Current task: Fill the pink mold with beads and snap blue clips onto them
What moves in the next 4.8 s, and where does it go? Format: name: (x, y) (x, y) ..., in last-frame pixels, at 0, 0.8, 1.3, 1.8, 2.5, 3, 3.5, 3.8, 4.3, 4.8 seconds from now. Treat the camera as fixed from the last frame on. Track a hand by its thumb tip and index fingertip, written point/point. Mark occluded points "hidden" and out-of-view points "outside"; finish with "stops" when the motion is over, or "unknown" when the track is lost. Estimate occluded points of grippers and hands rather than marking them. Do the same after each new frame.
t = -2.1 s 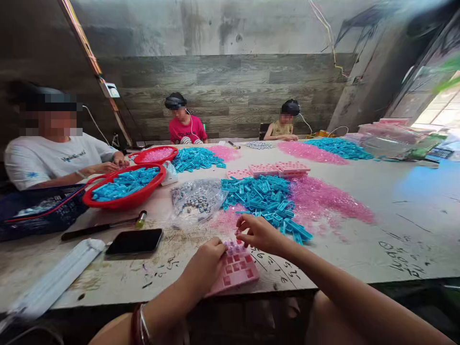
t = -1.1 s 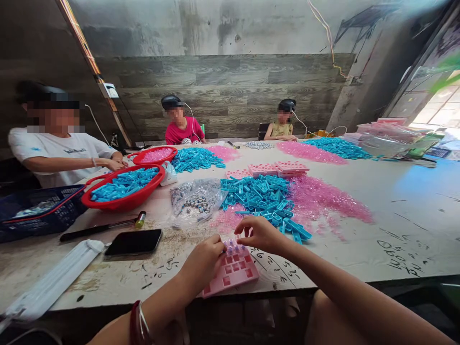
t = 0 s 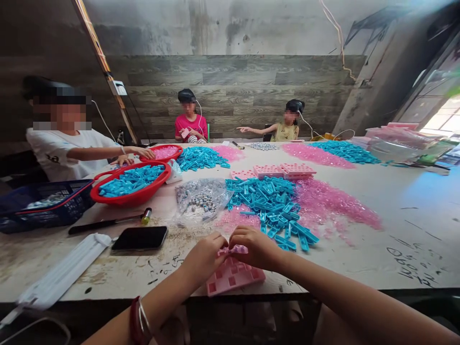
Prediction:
pink plastic mold tray: (234, 270) (235, 270) (234, 271) (233, 271) (233, 272) (233, 271) (231, 265) (238, 270) (245, 272) (235, 280)
left hand: (227, 252)/(228, 253) (229, 251)/(230, 252) (229, 252)/(228, 257) (230, 251)/(225, 259) (226, 252)/(223, 257) (228, 254)/(225, 261) (223, 252)/(223, 239) (228, 263)/(228, 254) (235, 253)/(240, 252) (238, 268)/(240, 249)
right hand: (230, 254)/(230, 253) (230, 254)/(229, 256) (230, 252)/(230, 257) (231, 250)/(229, 256) (234, 251)/(229, 257) (234, 252)/(233, 259) (241, 237)/(236, 227) (236, 262)/(229, 243) (242, 267)/(245, 257) (238, 280)/(239, 265)

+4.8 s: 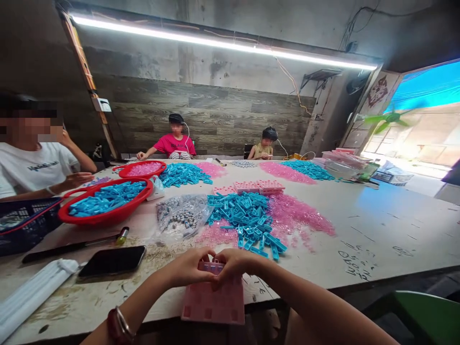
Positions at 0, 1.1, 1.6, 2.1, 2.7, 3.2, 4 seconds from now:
pink plastic mold tray: (213, 294) (212, 297) (207, 272) stops
dark smartphone: (112, 262) (112, 262) (112, 262) (120, 260) (116, 261) (109, 252) (116, 252)
left hand: (216, 280)/(219, 263) (212, 282)/(216, 268) (198, 257)/(198, 255) (117, 275)/(141, 250) (113, 284)/(138, 244) (124, 261)/(128, 236) (125, 252)/(134, 247)
right hand: (216, 293)/(218, 279) (213, 289)/(215, 280) (230, 243)/(223, 237) stops

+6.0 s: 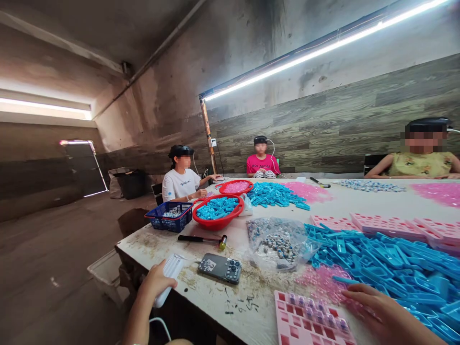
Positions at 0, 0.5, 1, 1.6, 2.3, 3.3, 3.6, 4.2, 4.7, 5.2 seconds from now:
white power bank: hidden (182, 266) (187, 260) (220, 265) stops
right hand: (349, 305)/(338, 300) (350, 302)/(338, 299) (357, 302)/(347, 303) (358, 295)/(348, 287) (346, 303)/(340, 296) (344, 320)/(328, 311) (324, 320)/(310, 316) (339, 329)/(331, 319) (341, 333)/(337, 325) (340, 332)/(338, 321)

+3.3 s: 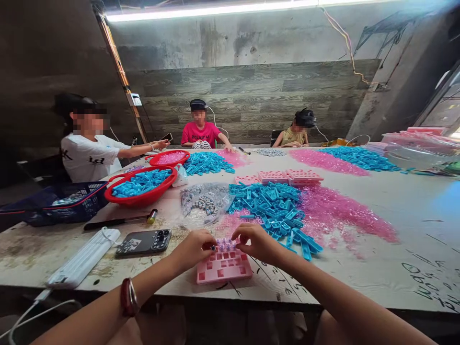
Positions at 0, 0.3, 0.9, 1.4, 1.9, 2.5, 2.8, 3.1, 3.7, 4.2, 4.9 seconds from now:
pink plastic mold tray: (224, 262) (224, 262) (224, 262) (224, 262) (224, 262) (224, 262) (224, 262) (224, 262) (238, 264) stops
left hand: (212, 252)/(217, 251) (212, 253)/(220, 252) (225, 256)/(233, 257) (225, 256)/(235, 257) (225, 252)/(233, 254) (226, 250)/(229, 256) (227, 248)/(229, 256) (226, 248)/(229, 253) (237, 245)/(237, 241) (232, 243)/(233, 241) (232, 247)/(231, 246)
right hand: (239, 245)/(231, 243) (228, 250)/(220, 251) (237, 251)/(233, 247) (238, 253)/(236, 249) (237, 252)/(237, 246) (251, 242)/(243, 233) (262, 245)/(258, 245) (264, 243)/(256, 242) (240, 245)/(242, 240) (236, 244)/(235, 238) (239, 248)/(233, 245)

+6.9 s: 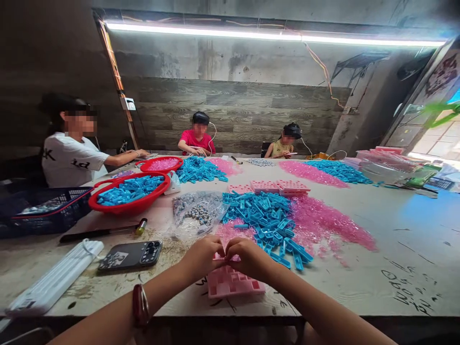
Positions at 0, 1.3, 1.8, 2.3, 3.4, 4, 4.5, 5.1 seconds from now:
right hand: (227, 263)/(224, 266) (225, 264)/(227, 267) (228, 261)/(225, 262) (228, 261)/(224, 260) (228, 261)/(225, 261) (228, 261)/(227, 262) (227, 261)/(227, 260) (228, 257)/(226, 253)

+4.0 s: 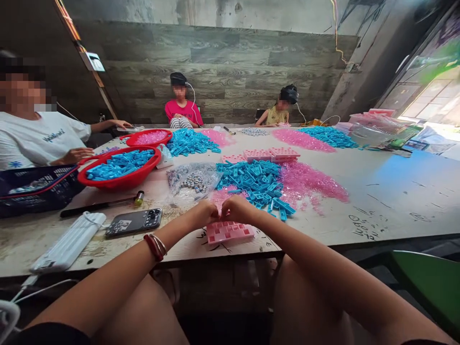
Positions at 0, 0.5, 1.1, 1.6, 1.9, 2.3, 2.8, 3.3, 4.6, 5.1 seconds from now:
small silver bead in translucent pink cap: hidden hidden (218, 214) (223, 209) (223, 202) (221, 201) (220, 203) (221, 204) hidden hidden
left hand: (219, 220)/(217, 223) (218, 219)/(216, 222) (212, 217)/(214, 215) (225, 213)/(227, 207) (226, 208)/(223, 198) (225, 205)/(221, 201) (223, 208)/(220, 204) (223, 210)/(219, 207) (217, 216)/(222, 213) (218, 219)/(223, 223)
right hand: (223, 218)/(222, 220) (221, 219)/(222, 218) (222, 215)/(221, 212) (226, 208)/(225, 207) (228, 202)/(226, 199) (224, 203)/(220, 198) (224, 205)/(222, 200) (226, 208)/(225, 203) (227, 202)/(225, 196) (228, 201)/(227, 196)

